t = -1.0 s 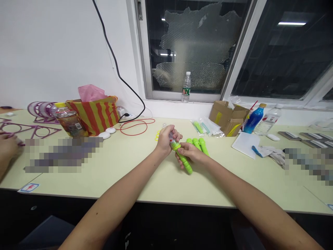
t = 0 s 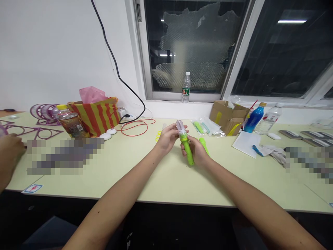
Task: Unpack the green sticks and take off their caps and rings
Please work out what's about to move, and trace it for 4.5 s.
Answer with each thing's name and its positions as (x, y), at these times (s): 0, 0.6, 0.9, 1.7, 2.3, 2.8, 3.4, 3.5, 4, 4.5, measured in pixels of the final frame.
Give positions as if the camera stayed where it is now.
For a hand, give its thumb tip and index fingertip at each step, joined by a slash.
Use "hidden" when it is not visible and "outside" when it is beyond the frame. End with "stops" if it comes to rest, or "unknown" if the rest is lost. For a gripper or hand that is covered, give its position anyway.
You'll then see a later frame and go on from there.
green ribbed stick: (187, 150) (188, 149) (187, 149) (184, 149) (185, 149) (185, 149) (186, 153) (186, 155) (190, 152) (195, 145)
clear plastic cap: (181, 127) (180, 127) (180, 126) (159, 127) (162, 139) (163, 139) (163, 141) (163, 141) (163, 141) hidden
small translucent inner tube: hidden hidden hidden (180, 130) (181, 129) (180, 130) (178, 132) (175, 136) (165, 131) (170, 140)
left hand: (180, 132)/(183, 125) (181, 132)/(182, 127) (181, 131)/(181, 126) (161, 129)/(158, 125) (164, 143)/(161, 139) (165, 142)/(161, 140) (161, 137)/(161, 133) (165, 138)/(166, 134) (163, 128)/(162, 128) (171, 137)/(172, 135)
right hand: (188, 136)/(185, 141) (187, 136)/(185, 141) (186, 138)/(185, 140) (184, 142)/(183, 142) (185, 142)/(183, 142) (185, 142)/(183, 142) (184, 141)/(182, 144) (182, 143)/(180, 147) (185, 140)/(185, 145) (193, 133)/(192, 137)

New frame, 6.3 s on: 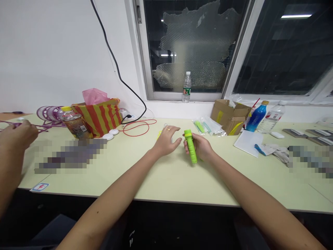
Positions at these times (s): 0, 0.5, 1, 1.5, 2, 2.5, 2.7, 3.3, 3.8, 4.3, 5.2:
green ribbed stick: (191, 147) (181, 144) (180, 146) (181, 146) (181, 149) stops
left hand: (180, 139)/(181, 131) (185, 139)/(184, 131) (185, 139)/(180, 131) (185, 139)/(182, 132) (187, 140)/(183, 134) (189, 143)/(188, 138) (190, 144)/(189, 139) (192, 142)/(193, 140) (189, 141)/(188, 137) (189, 141)/(190, 141) (192, 144)/(193, 144)
right hand: (192, 133)/(185, 136) (186, 137)/(186, 138) (187, 140)/(182, 136) (189, 140)/(185, 137) (188, 140)/(188, 135) (191, 141)/(188, 137) (190, 142)/(189, 138) (196, 139)/(196, 139) (191, 139)/(192, 138) (191, 138)/(188, 138) (196, 140)/(196, 138)

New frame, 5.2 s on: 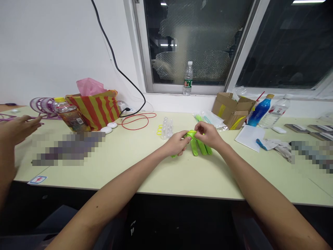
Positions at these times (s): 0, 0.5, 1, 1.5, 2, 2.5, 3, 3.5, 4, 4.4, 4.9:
green ribbed stick: (183, 143) (180, 144) (181, 145) (181, 147) (181, 144) (186, 143) (193, 145) (199, 143) (198, 143) (198, 143) (200, 139)
small yellow ring: hidden hidden hidden hidden (190, 131) (188, 127) (186, 127) (164, 131) (158, 137) stops
left hand: (192, 138)/(193, 138) (189, 137)/(190, 137) (193, 139)/(193, 141) (192, 140)/(193, 143) (191, 138)/(192, 135) (188, 133)/(188, 129) (184, 130)/(184, 131) (163, 134)/(164, 133) (155, 139)/(157, 139) stops
right hand: (197, 134)/(196, 132) (192, 135)/(191, 134) (193, 136)/(187, 135) (195, 134)/(188, 138) (194, 131)/(188, 132) (188, 132)/(186, 128) (190, 134)/(184, 129) (196, 129)/(188, 127) (195, 130)/(188, 128) (195, 129)/(189, 128) (198, 125)/(195, 125)

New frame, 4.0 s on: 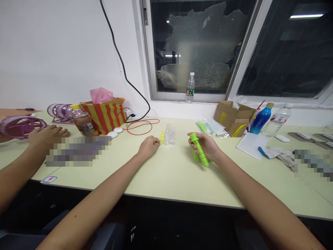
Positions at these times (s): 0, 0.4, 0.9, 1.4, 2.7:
green ribbed stick: (199, 149) (199, 149) (201, 146) (215, 149) (213, 150)
left hand: (158, 144)/(160, 144) (159, 144)/(161, 144) (159, 144)/(161, 144) (153, 140)/(156, 138) (153, 142)/(157, 139)
right hand: (197, 136)/(190, 135) (197, 135)/(191, 135) (200, 132)/(197, 132) (211, 136)/(216, 137) (212, 133)/(214, 140)

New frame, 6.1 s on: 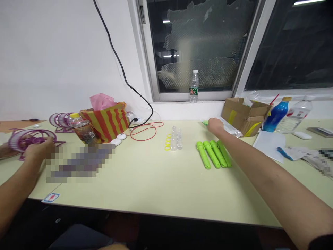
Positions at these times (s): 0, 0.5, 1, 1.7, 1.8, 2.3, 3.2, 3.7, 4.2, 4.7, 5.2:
clear plastic wrapper: hidden (204, 115) (207, 155) (217, 163) (220, 164) (220, 163) (221, 159) (225, 158) (230, 161) (231, 157) (234, 147)
green ribbed stick with clear cap: hidden (205, 116) (208, 155) (216, 162) (219, 163) (220, 163) (222, 159) (226, 158) (229, 160) (215, 148) (173, 144)

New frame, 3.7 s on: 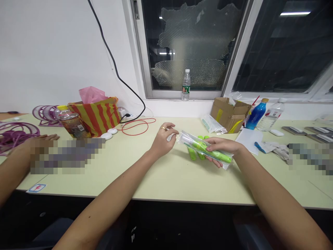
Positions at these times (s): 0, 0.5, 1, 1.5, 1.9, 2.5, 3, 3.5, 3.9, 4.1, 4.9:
clear plastic wrapper: (206, 149) (210, 152) (211, 149) (215, 140) (210, 122) hidden hidden (203, 124) stops
green ribbed stick with clear cap: (207, 149) (210, 151) (198, 140) (162, 139) (175, 156) (174, 156) (175, 155) (176, 155) (173, 154) (172, 154) (174, 156)
left hand: (175, 135)/(179, 135) (184, 148)/(188, 141) (175, 130)/(177, 126) (152, 122)/(155, 121) (170, 130)/(174, 131) (170, 130)/(174, 131) (169, 129)/(173, 130) (170, 125)/(167, 128) (171, 128)/(166, 131) (170, 129)/(165, 131) (168, 128)/(164, 131)
right hand: (207, 152)/(204, 152) (211, 154)/(205, 155) (214, 151)/(210, 152) (216, 141)/(213, 142) (204, 119)/(206, 120) (196, 128)/(196, 129) (193, 126)/(193, 127) (169, 162)/(165, 162) (165, 164)/(166, 161) (166, 162)/(168, 159) (174, 146)/(166, 158)

